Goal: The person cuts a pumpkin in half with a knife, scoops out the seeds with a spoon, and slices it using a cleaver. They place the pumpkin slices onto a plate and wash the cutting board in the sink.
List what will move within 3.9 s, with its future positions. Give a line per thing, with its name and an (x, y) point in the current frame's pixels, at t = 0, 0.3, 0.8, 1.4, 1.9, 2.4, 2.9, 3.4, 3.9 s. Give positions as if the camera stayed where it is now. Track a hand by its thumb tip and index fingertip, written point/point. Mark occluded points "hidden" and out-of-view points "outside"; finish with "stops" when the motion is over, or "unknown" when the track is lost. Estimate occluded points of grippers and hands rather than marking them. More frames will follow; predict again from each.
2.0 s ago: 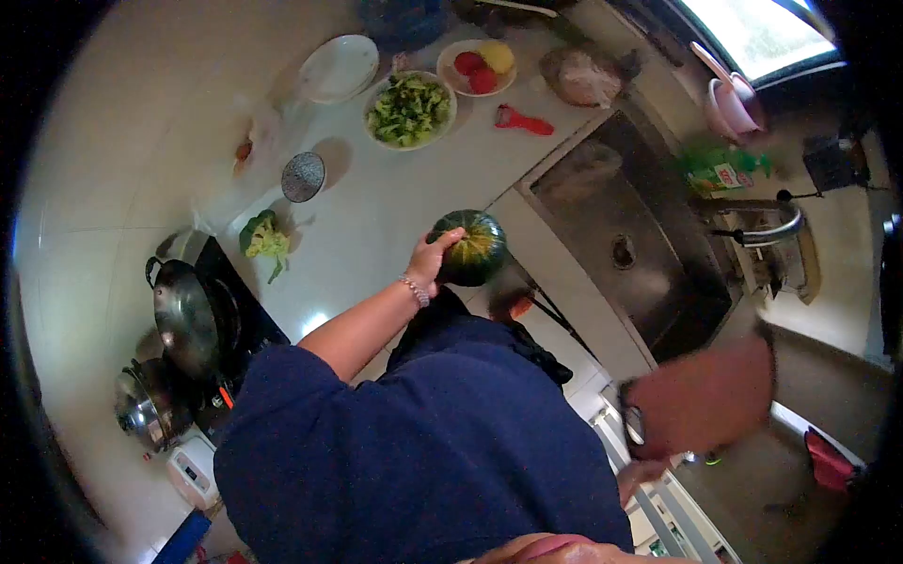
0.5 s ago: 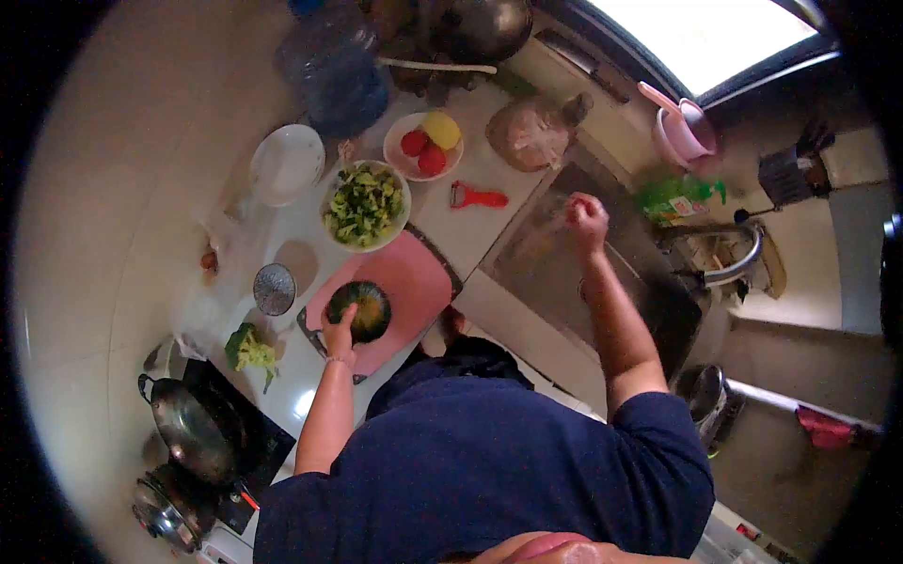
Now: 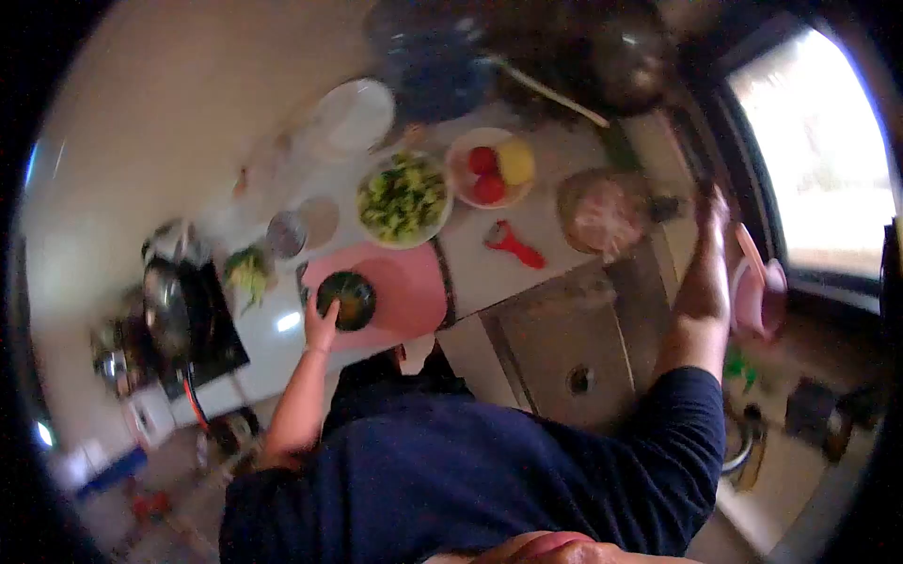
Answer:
green pumpkin, larger half: (346, 300) (346, 299) (336, 303) (329, 304) (329, 302) (325, 301) stops
cleaver: (694, 158) (715, 163) (423, 296) (334, 296) (326, 292) (333, 300) (324, 298) (318, 295) (328, 283)
left hand: (336, 302)/(317, 290) (339, 301)/(318, 291) (338, 331)/(330, 307) (328, 331)/(327, 311) (328, 331)/(327, 310) (322, 325)/(328, 313) (320, 323)/(326, 312) (320, 323)/(327, 312) (317, 328)/(322, 303)
right hand: (707, 188)/(710, 181) (698, 206)/(716, 198) (433, 353)/(441, 344) (354, 346)/(361, 337) (348, 340)/(338, 304) (355, 341)/(356, 327) (341, 336)/(344, 318) (335, 336)/(335, 320) (344, 327)/(347, 308)

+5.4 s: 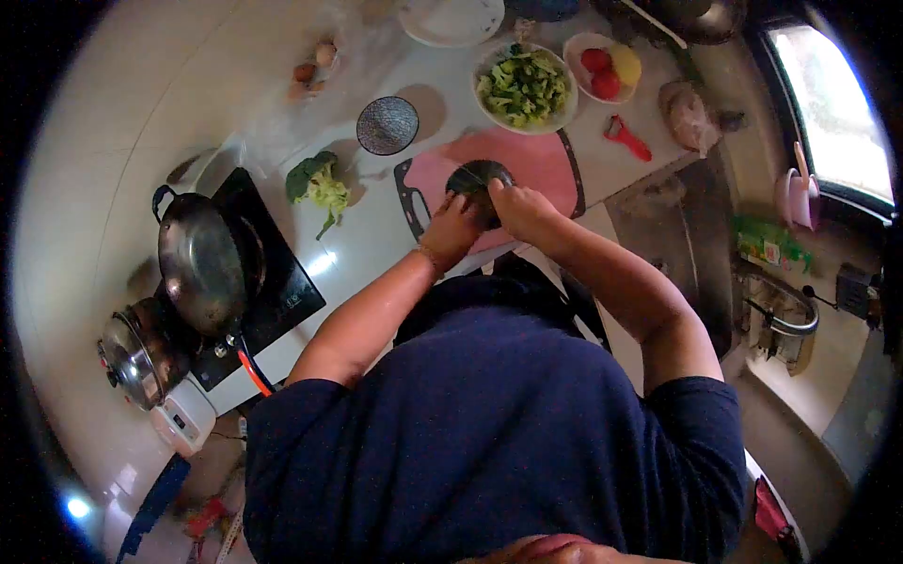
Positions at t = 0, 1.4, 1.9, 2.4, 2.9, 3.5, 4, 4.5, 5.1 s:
green pumpkin, larger half: (480, 193) (491, 205) (500, 192) (487, 203) (463, 225) (454, 228) (458, 237) (432, 233) (523, 259)
cleaver: (477, 179) (494, 192) (499, 188) (569, 175) (591, 180) stops
left hand: (475, 225)/(490, 206) (484, 228)/(508, 195) (479, 232)/(519, 175) (486, 240)/(501, 196) (462, 251)/(457, 230) (460, 256)/(443, 228) (463, 263)/(452, 239) (446, 262)/(427, 236) (516, 289)/(513, 252)
right hand: (502, 204)/(503, 195) (530, 232)/(542, 223) (520, 218)/(532, 208) (582, 230)/(591, 219) (598, 236)/(610, 223) (518, 245)/(517, 232) (492, 244)/(499, 246) (653, 294)/(670, 291) (552, 275)/(533, 240)

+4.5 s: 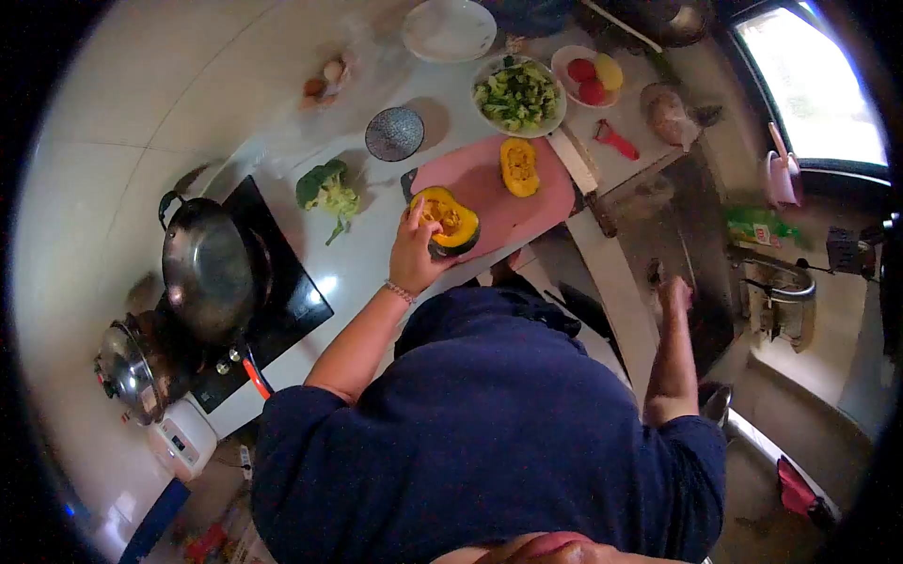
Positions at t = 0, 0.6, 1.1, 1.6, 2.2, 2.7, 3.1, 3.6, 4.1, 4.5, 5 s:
green pumpkin, larger half: (446, 221) (525, 234) (564, 293) (630, 358) (673, 443) (683, 438) (686, 432) stops
broccoli head: (329, 192) (329, 192) (329, 192) (329, 192) (329, 192) (329, 192) (329, 192) (327, 191) (345, 209) (664, 343) (687, 440)
left hand: (458, 254)/(439, 228) (528, 272)/(523, 233) (549, 316)/(582, 257) (615, 371)/(650, 337) (591, 339)/(596, 313) (562, 347)/(556, 324) (522, 322)/(514, 300) (339, 196)/(320, 209) (345, 193)/(349, 191) (622, 342)/(629, 324) (657, 399)/(666, 377)
right hand: (654, 282)/(670, 278) (562, 251)/(540, 225) (615, 312)/(588, 274) (611, 387)/(644, 351) (668, 435)/(667, 455) (682, 436)/(686, 441) (677, 433)/(680, 437) (654, 366)/(663, 366) (629, 342)/(637, 334) (640, 351)/(632, 323) (669, 445)/(670, 434)

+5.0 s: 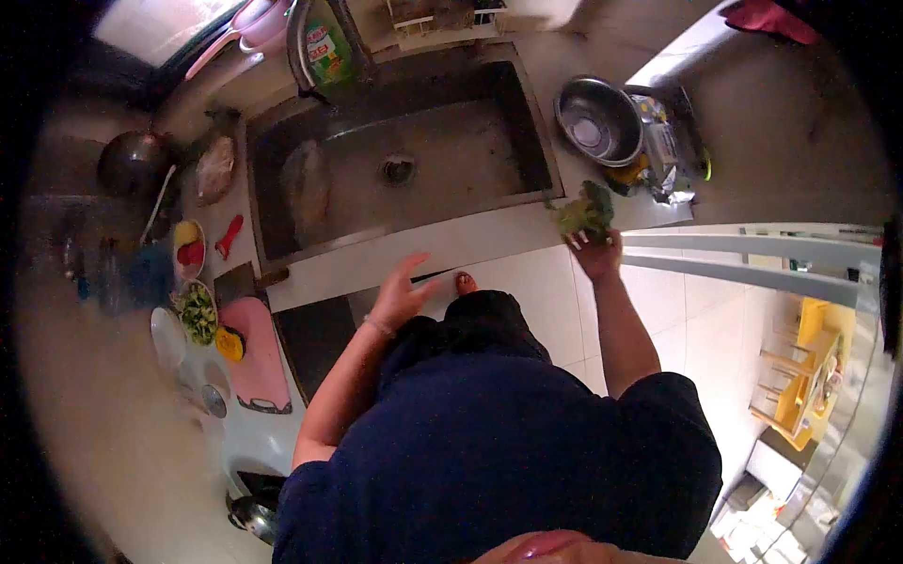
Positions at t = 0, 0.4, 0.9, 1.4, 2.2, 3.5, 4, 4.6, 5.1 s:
broccoli head: (586, 214) (587, 190) (599, 188) (584, 198) stops
small patterned bowl: (213, 400) (213, 400) (213, 400) (213, 400) (188, 384) stops
left hand: (437, 288)/(423, 257) (360, 344)/(349, 336) (331, 385)/(322, 382) (265, 412)/(266, 416) (199, 374)/(185, 392) (299, 198)/(319, 197) (364, 115)/(372, 113) (357, 136)/(364, 137) (320, 181)/(325, 179)
right hand: (604, 229)/(591, 218) (616, 207)/(603, 197) (608, 209)/(604, 201) (570, 215)/(558, 220) (431, 285)/(445, 279) (392, 79)/(391, 70) (362, 95)/(362, 84) (389, 93)/(387, 84) outside

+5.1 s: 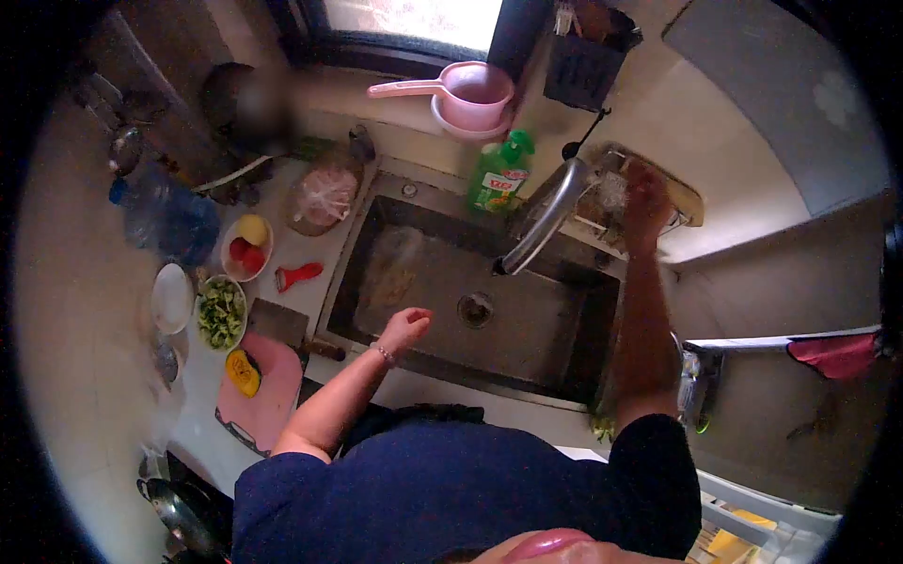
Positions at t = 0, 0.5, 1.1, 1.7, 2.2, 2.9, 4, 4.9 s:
green pumpkin, smaller half: (243, 372) (243, 372) (243, 372) (243, 375) (245, 388) (320, 333) (350, 298) (348, 305)
metal spoon: hidden outside (379, 344) (347, 370) (429, 312) (445, 309) (379, 301) (376, 305)
left hand: (429, 319)/(431, 314) (391, 355)/(394, 348) (253, 410)/(257, 409) (240, 378)/(242, 372) (228, 390)/(253, 380) (299, 327)/(319, 315) (342, 282)/(357, 282) (340, 288)/(353, 290)
right hand: (629, 175)/(634, 171) (652, 2)/outside (367, 317)/(370, 314) (338, 351)/(338, 349) (411, 316)/(411, 308) (425, 321)/(430, 315) (362, 314)/(365, 311) (353, 317)/(357, 315)

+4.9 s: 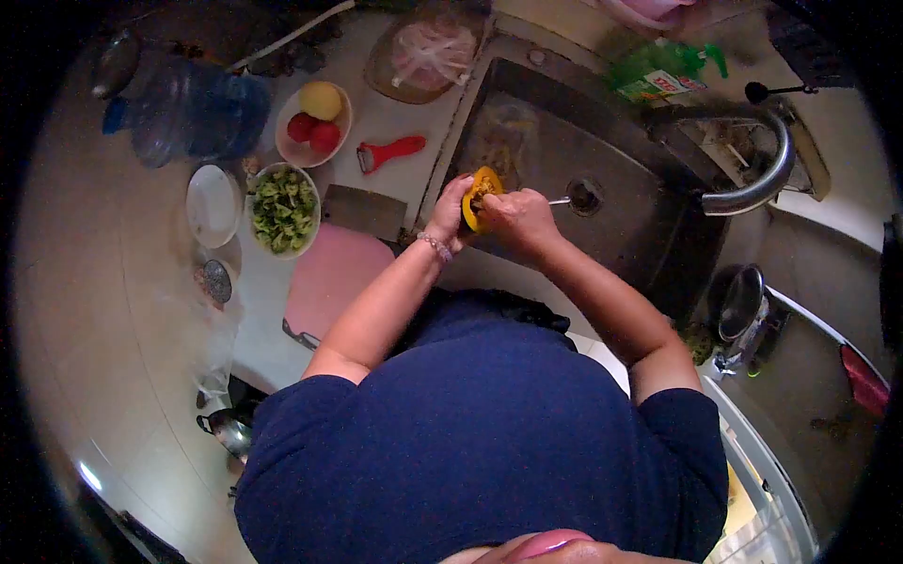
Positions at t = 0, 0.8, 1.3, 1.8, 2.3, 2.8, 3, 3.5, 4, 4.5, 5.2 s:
green pumpkin, smaller half: (481, 199) (488, 183) (488, 199) (496, 201) (498, 199) (495, 204) (490, 203) (488, 210) (487, 207) (484, 196) (498, 192)
metal spoon: (525, 203) (535, 190) (513, 188) (544, 206) (544, 205) (541, 209) (515, 194) (539, 200) (536, 208) (537, 188) (532, 223)
left hand: (469, 176)/(482, 176) (473, 156)/(499, 169) (472, 174)/(494, 180) (485, 174)/(508, 183) (486, 174)/(505, 181) (483, 175)/(504, 186) (481, 175)/(503, 186) (482, 185)/(493, 182) (477, 178)/(496, 181) (469, 174)/(499, 180) (484, 172)/(506, 167)
right hand: (492, 216)/(499, 214) (510, 198)/(514, 195) (507, 187)/(504, 195) (505, 206)/(516, 206) (500, 215)/(515, 214) (500, 215)/(514, 214) (502, 194)/(510, 200) (499, 214)/(509, 209) (493, 212)/(506, 210) (536, 186)/(532, 180) (527, 205)/(530, 199)

